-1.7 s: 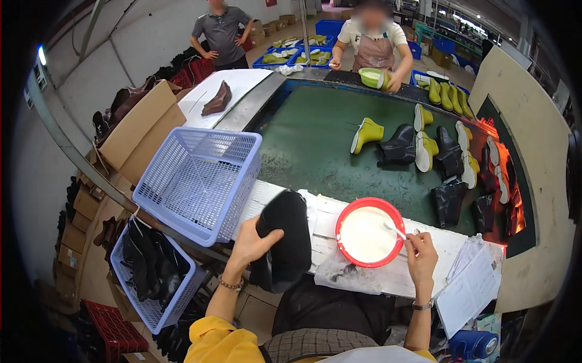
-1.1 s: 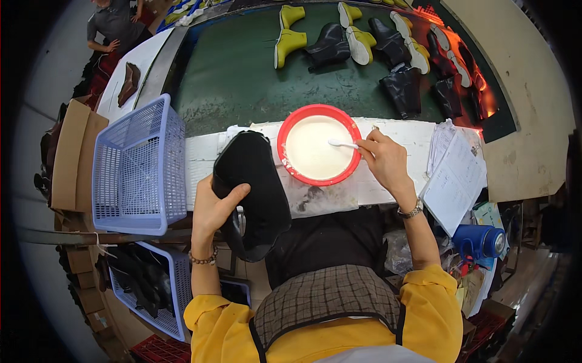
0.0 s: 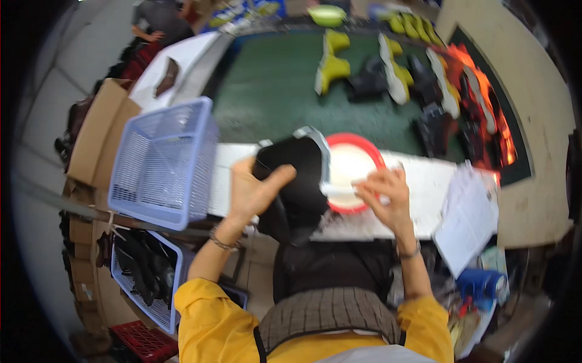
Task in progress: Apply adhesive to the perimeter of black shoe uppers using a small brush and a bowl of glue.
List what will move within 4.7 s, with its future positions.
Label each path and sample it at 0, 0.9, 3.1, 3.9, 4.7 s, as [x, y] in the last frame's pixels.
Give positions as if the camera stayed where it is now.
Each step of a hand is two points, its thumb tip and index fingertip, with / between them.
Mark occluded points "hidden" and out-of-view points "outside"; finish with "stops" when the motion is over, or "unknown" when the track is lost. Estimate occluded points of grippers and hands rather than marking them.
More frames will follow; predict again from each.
black shoe upper: [295, 186] [262, 161] [308, 142] [279, 193] [330, 226]
white and purple toothbrush: [353, 190] [393, 191] [364, 202] [376, 183] [330, 168]
left hand: [291, 170]/[287, 162] [273, 203]/[241, 156] [292, 178]/[274, 150] [246, 221]/[255, 213] [291, 240]/[302, 235]
right hand: [357, 193]/[358, 185] [398, 183]/[395, 192] [373, 207]/[374, 200] [379, 187]/[380, 178] [351, 168]/[348, 158]

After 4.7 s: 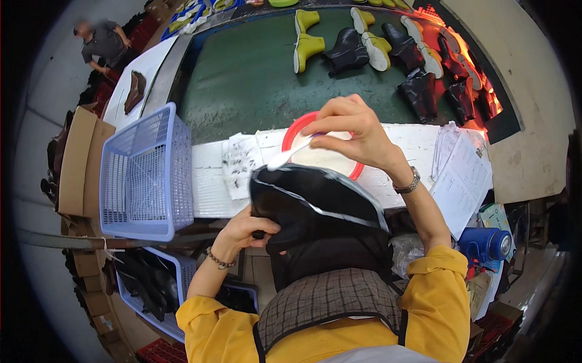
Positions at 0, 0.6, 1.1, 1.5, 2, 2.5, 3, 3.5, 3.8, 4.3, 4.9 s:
black shoe upper: [314, 207] [324, 77] [355, 86] stops
black shoe upper: hidden hidden hidden [131, 282] [228, 220] [272, 192] [262, 181] [233, 172] [235, 171] [237, 171] [284, 201]
white and purple toothbrush: [300, 147] [396, 123] [403, 121] [402, 125] [363, 137] [368, 156] [378, 148] [370, 149] [370, 149] [378, 149] [342, 151]
left hand: [275, 229]/[286, 221] [309, 103]/[310, 94] [127, 244]/[116, 242] [136, 286]/[121, 289] [223, 217]/[209, 201] [269, 182]/[261, 167] [257, 168]/[246, 156] [231, 164]/[218, 157] [233, 163]/[218, 156] [228, 159]/[218, 148] [285, 181]/[286, 168]
right hand: [322, 143]/[317, 133] [398, 133]/[397, 128] [404, 127]/[400, 124] [403, 134]/[398, 132] [378, 140]/[376, 135] [378, 156]/[379, 153] [386, 153]/[384, 149] [374, 158]/[375, 152] [375, 156]/[375, 150] [390, 153]/[389, 150] [348, 156]/[347, 148]

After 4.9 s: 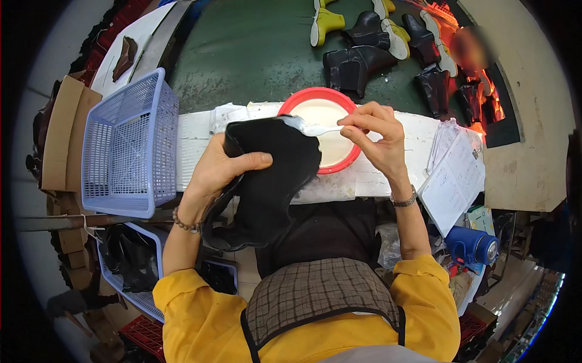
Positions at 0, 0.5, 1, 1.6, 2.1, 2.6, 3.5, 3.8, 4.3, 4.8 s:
black shoe upper: [268, 179] [269, 185] [225, 140] [239, 133] [241, 128] [244, 121] [251, 115] [291, 132] [270, 106] [236, 91]
white and purple toothbrush: [336, 129] [324, 126] [348, 133] [357, 138] [355, 134] [384, 139] [372, 133] [353, 120] [341, 134] [327, 168]
left hand: [271, 157]/[273, 143] [272, 166]/[276, 149] [232, 131]/[203, 105] [231, 178]/[210, 133] [270, 145]/[260, 98] [247, 190]/[211, 127] [252, 167]/[222, 126] [268, 189]/[246, 142] [275, 170]/[231, 119] [258, 137]/[203, 115]
right hand: [341, 135]/[341, 126] [335, 129]/[333, 123] [357, 135]/[360, 130] [347, 138]/[352, 135] [350, 137]/[352, 132] [243, 202]/[253, 162] [377, 145]/[375, 132] [359, 127]/[355, 115] [346, 141]/[344, 128] [335, 174]/[331, 160]

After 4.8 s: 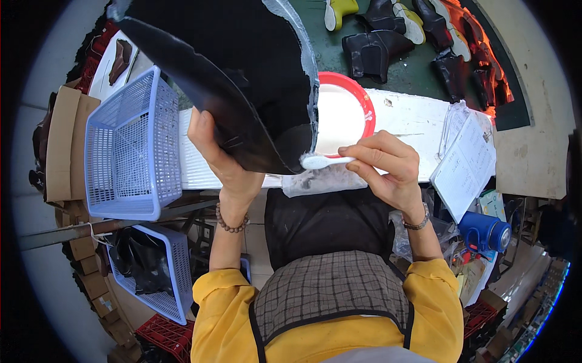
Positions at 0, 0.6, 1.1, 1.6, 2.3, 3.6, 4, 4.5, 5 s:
black shoe upper: [238, 82] [244, 150] [265, 171] [317, 199] [288, 41] [311, 44] stops
black shoe upper: hidden hidden hidden hidden hidden [175, 203] [207, 138] stops
white and purple toothbrush: [341, 160] [364, 117] [352, 133] [312, 143] [402, 100] [388, 126] stops
stained white cloth: [228, 111] [228, 111] [228, 111] [228, 111] [228, 111] [246, 137] [316, 194] [401, 198] [359, 203]
left hand: [265, 129]/[205, 110] [223, 202]/[236, 160] [214, 222]/[236, 185] [262, 228]/[295, 205] [272, 46]/[284, 55] [166, 209]/[152, 196] [214, 128]/[196, 107] [318, 230]/[314, 188] [299, 225]/[296, 184]
right hand: [350, 165]/[345, 151] [375, 124]/[375, 116] [359, 140]/[358, 128] [327, 142]/[322, 131] [400, 109]/[394, 108] [244, 165]/[242, 138] [320, 208]/[311, 201] [397, 209]/[393, 205] [366, 208]/[354, 203]

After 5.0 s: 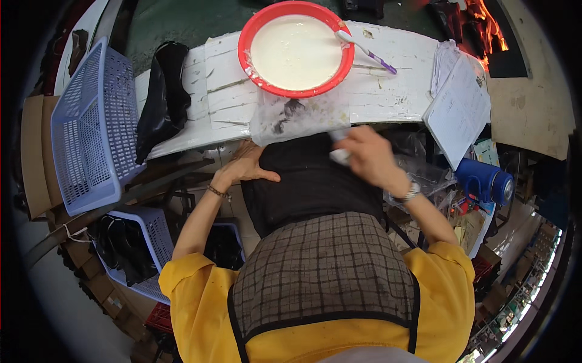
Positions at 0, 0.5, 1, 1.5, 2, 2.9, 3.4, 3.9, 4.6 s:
black shoe upper: [164, 100] [164, 100] [169, 96] [210, 117] [233, 122] [183, 81] [216, 62] [223, 61] [218, 30]
white and purple toothbrush: [366, 52] [366, 52] [365, 54] [348, 55] [323, 55] [349, 48] [306, 49] [316, 53] [320, 59]
stained white cloth: [341, 147] [239, 137] [166, 42] stops
left hand: [278, 181]/[271, 136] [228, 175]/[221, 144] [175, 94]/[145, 67] [196, 119]/[190, 105] [221, 112]/[219, 98] [193, 126]/[157, 82] [192, 134]/[176, 76] [204, 128]/[170, 78] [223, 109]/[168, 72]
right hand: [352, 155]/[337, 150] [284, 153]/[258, 139] [384, 63]/[377, 45] [366, 64]/[363, 55] [339, 61]/[334, 46] [359, 57]/[359, 50] [321, 53]/[318, 42] [326, 59]/[325, 45] [329, 66]/[328, 49]

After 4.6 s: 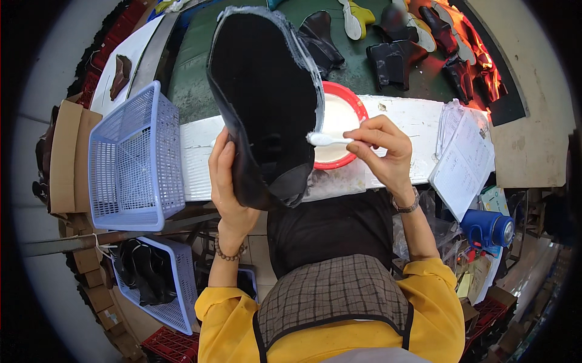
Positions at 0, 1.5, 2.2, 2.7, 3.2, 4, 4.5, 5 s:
black shoe upper: [266, 109] [249, 174] [308, 180] [286, 170] [259, 36] [221, 67] [245, 73] [245, 73]
white and purple toothbrush: [344, 140] [350, 126] [326, 125] [344, 122] [387, 108] [386, 105] [390, 100] [388, 99]
left hand: [266, 174]/[229, 141] [218, 216]/[212, 186] [262, 194]/[270, 162] [245, 195]/[258, 167] [255, 60]/[253, 62] [239, 70]/[246, 70] [122, 268]/[116, 263] [112, 251]/[107, 253]
right hand: [350, 144]/[350, 132] [359, 130]/[359, 121] [342, 126]/[339, 114] [355, 118]/[354, 107] [387, 121]/[384, 119] [391, 119]/[386, 117] [391, 111]/[388, 109] [392, 112]/[388, 111]

